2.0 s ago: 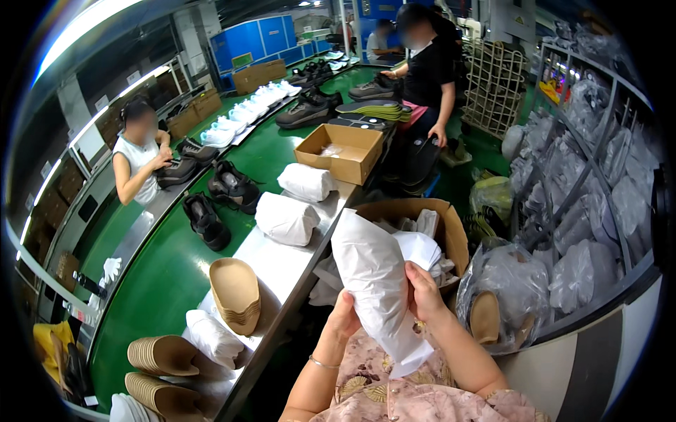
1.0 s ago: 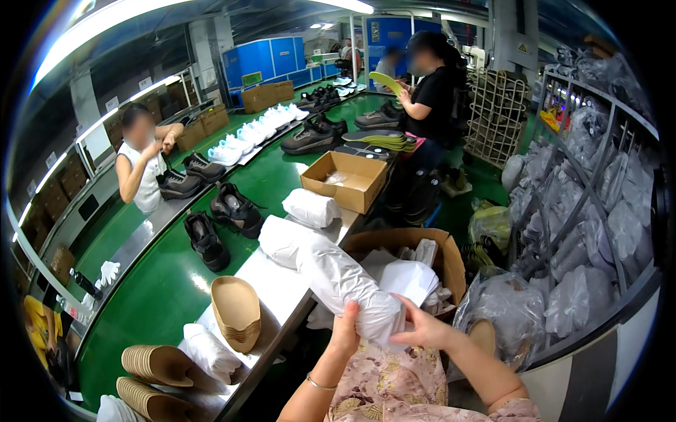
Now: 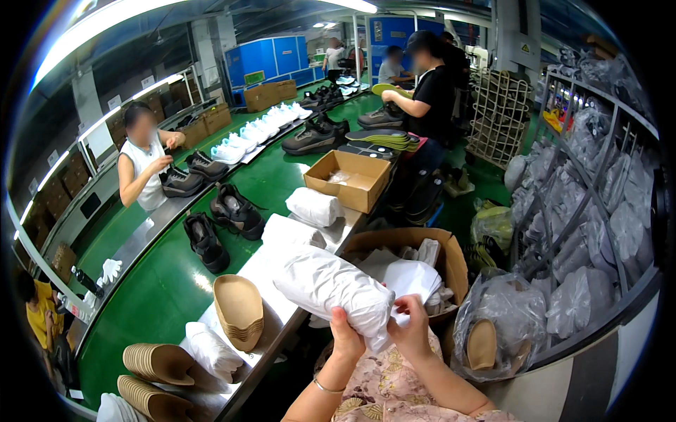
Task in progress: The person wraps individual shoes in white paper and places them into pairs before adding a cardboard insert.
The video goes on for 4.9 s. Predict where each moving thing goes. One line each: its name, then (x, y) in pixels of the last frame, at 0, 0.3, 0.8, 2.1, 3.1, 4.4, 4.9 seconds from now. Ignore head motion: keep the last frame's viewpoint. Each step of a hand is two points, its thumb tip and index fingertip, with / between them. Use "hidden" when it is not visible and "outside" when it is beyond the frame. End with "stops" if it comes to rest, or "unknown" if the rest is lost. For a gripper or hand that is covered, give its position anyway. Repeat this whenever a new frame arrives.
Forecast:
white paper-wrapped shoe insert: (333, 287) (334, 291) (342, 280) (330, 185) (316, 205) stops
brown cardboard shoe insert: (238, 302) (238, 302) (238, 302) (238, 302) (238, 302) (236, 291) (215, 271)
left hand: (329, 311)/(364, 284) (354, 321)/(356, 288) (323, 306)/(374, 271) (291, 167)/(299, 176) (291, 178)/(280, 185) (243, 307)/(234, 295) (227, 307)/(228, 293)
right hand: (391, 308)/(397, 305) (396, 319)/(385, 305) (388, 318)/(385, 287) (348, 206)/(366, 168) (333, 227)/(356, 198) (236, 286)/(241, 292) (225, 277)/(230, 279)

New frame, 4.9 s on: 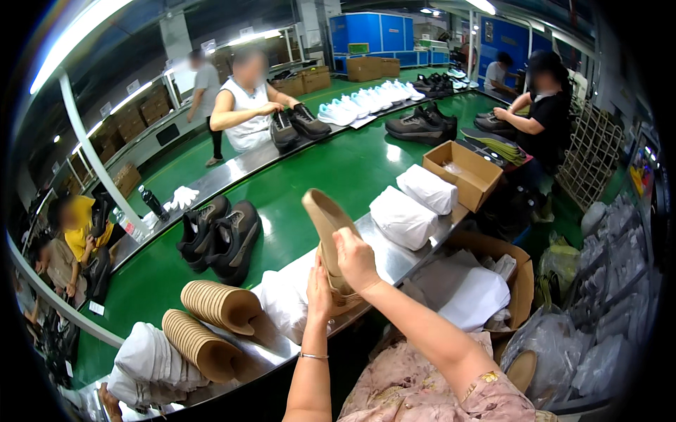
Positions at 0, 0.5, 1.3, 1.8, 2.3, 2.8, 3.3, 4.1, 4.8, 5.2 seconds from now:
brown cardboard shoe insert: (330, 227) (435, 302) (416, 330) (423, 313) hidden hidden hidden hidden hidden hidden
white wrapping paper sheet: hidden (470, 288) (470, 288) (449, 294) (473, 290) (487, 316) (484, 315) (480, 298) (472, 284) (467, 299)
left hand: (321, 266)/(324, 252) (401, 303)/(404, 298) (399, 321)/(404, 324) (411, 306)/(415, 309) (450, 292)/(456, 291) (463, 314)/(468, 301) (465, 306)/(469, 290) (437, 265)/(449, 270) (450, 286)/(451, 275) (435, 294)/(454, 275)
right hand: (337, 236)/(340, 239) (457, 289)/(446, 290) (431, 292)/(440, 276) (453, 286)/(453, 279) (455, 324)/(450, 309) (472, 309)/(484, 279) (463, 316)/(481, 276) (467, 305)/(505, 255) (488, 280)/(482, 262) (490, 285)/(475, 282)

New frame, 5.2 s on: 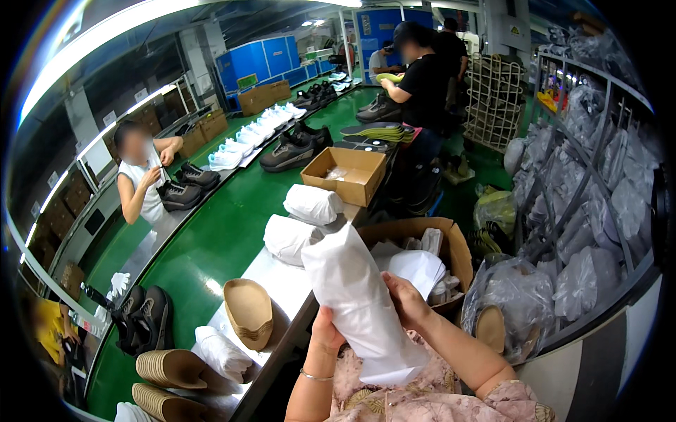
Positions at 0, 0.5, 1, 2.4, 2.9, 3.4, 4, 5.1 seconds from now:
white wrapping paper sheet: (357, 301) (359, 296) (349, 283) (328, 264) (322, 270) (328, 285) (339, 282) (302, 225)
left hand: (322, 306)/(348, 279) (330, 293)/(351, 273) (310, 254)/(326, 249) (297, 269)/(315, 246) (294, 276)/(312, 253) (313, 295)/(326, 271) (333, 289)/(336, 277) (273, 201)/(278, 212)
right hand: (387, 276)/(370, 278) (374, 269)/(367, 266) (406, 302)/(393, 290) (367, 270)/(363, 263) (363, 272)/(356, 269) (379, 287)/(364, 280) (358, 308)/(382, 278) (309, 234)/(325, 208)

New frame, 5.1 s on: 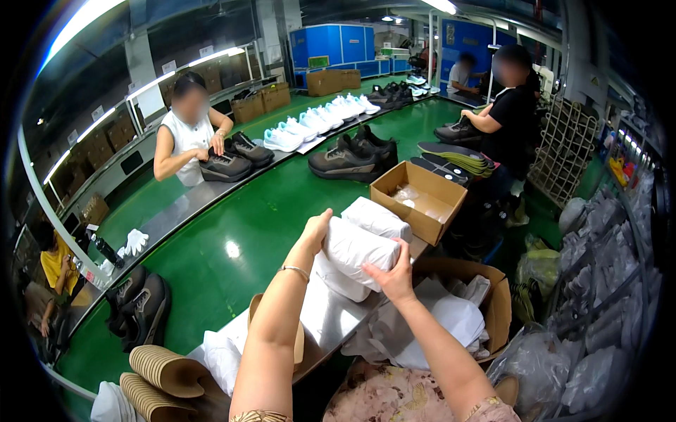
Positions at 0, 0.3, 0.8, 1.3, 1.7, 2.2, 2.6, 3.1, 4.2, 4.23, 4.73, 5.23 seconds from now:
white wrapping paper sheet: (359, 251) (350, 262) (346, 262) stops
stack of brown cardboard inserts: (506, 390) (506, 390) (506, 390) (506, 390) (506, 390) (500, 398) (500, 399) (496, 399) (515, 405) stops
brown cardboard shoe insert: hidden hidden hidden hidden hidden hidden hidden (483, 397) (401, 353) (399, 352) (402, 352) hidden
white wrapping paper sheet: hidden hidden hidden (437, 327) (437, 327) (437, 327) (437, 327) (437, 327) (437, 327) (437, 327) (442, 316) (455, 344)
left hand: (330, 209)/(330, 221) (327, 222)/(321, 234) (315, 206)/(306, 211) (352, 286)/(351, 275) (422, 364)/(422, 360) (476, 398)/(471, 399) (485, 397)/(482, 401) (484, 398)/(483, 400) (384, 348)/(390, 347) (383, 348)/(389, 347) (386, 344)/(392, 341) (420, 342)/(425, 340)
right hand: (366, 266)/(393, 240) (352, 276)/(380, 252) (358, 287)/(386, 260) (430, 368)/(431, 365) (506, 407)/(511, 404) (492, 411)/(494, 411) (484, 412)/(490, 410) (488, 403)/(494, 393) (431, 350)/(443, 336) (429, 351)/(441, 337) (430, 347)/(432, 344) (410, 389)/(410, 385)

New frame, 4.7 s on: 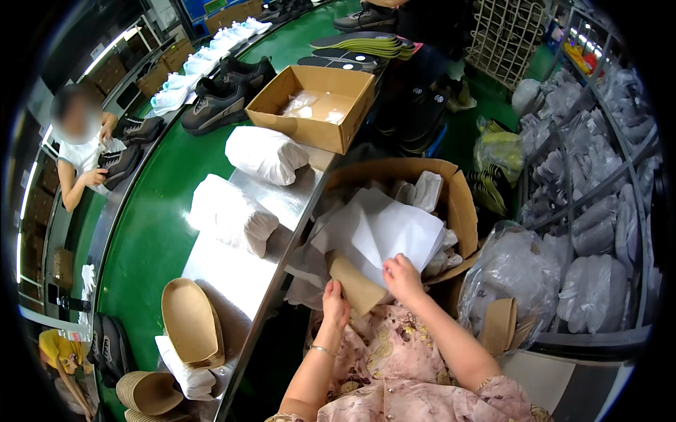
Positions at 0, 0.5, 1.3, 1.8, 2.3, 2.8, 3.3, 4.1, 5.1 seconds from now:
brown cardboard shoe insert: (356, 284) hidden hidden hidden hidden hidden hidden (320, 271) (317, 267)
white wrapping paper sheet: (389, 234) (406, 276) (390, 325) (387, 322) (384, 311) (371, 320) (368, 319) (357, 315) (365, 291)
left hand: (335, 280)/(342, 274) (370, 272)/(375, 268) (347, 287)/(360, 272) (342, 297)/(353, 279) (355, 302)/(358, 278) (343, 311)/(348, 290) (333, 306)/(346, 289) (330, 312)/(340, 286) (304, 294)/(300, 275)
right hand: (386, 273)/(387, 269) (367, 338)/(366, 332) (378, 318)/(366, 289) (370, 331)/(348, 319) (372, 309)/(367, 316) (358, 326)/(350, 321) (357, 326)/(344, 315) (341, 327)/(357, 260) (373, 311)/(364, 254)

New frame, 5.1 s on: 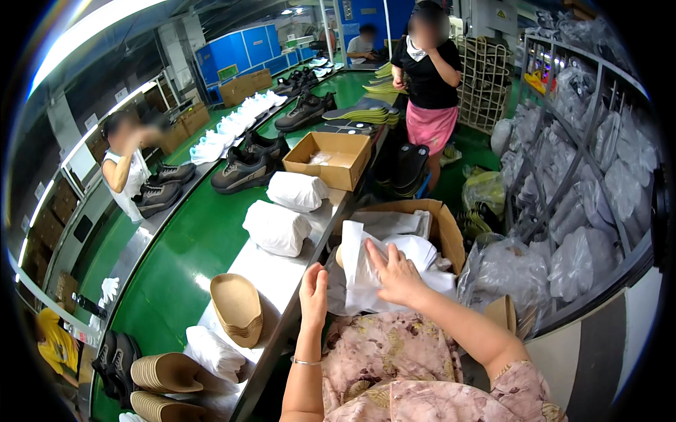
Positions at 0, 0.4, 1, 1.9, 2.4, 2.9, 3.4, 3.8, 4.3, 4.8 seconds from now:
white wrapping paper sheet: (375, 272) (390, 265) (384, 252) (356, 281) (358, 278) (343, 239) (323, 170) (301, 147) (286, 136) (253, 143)
left hand: (332, 273)/(327, 265) (357, 255)/(339, 245) (335, 275)/(336, 268) (320, 281)/(349, 259) (321, 271)/(359, 256) (318, 242)/(344, 229) (308, 165)/(330, 158) (289, 145)/(307, 142) (274, 145)/(291, 139) (252, 153)/(264, 152)
right hand: (383, 292)/(372, 242) (390, 272)/(366, 247) (393, 265)/(375, 234) (383, 250)/(368, 258) (373, 245)/(372, 241) (374, 279)/(389, 233) (364, 176)/(363, 177) (333, 155)/(332, 157) (325, 133)/(314, 131) (269, 154)/(288, 131)

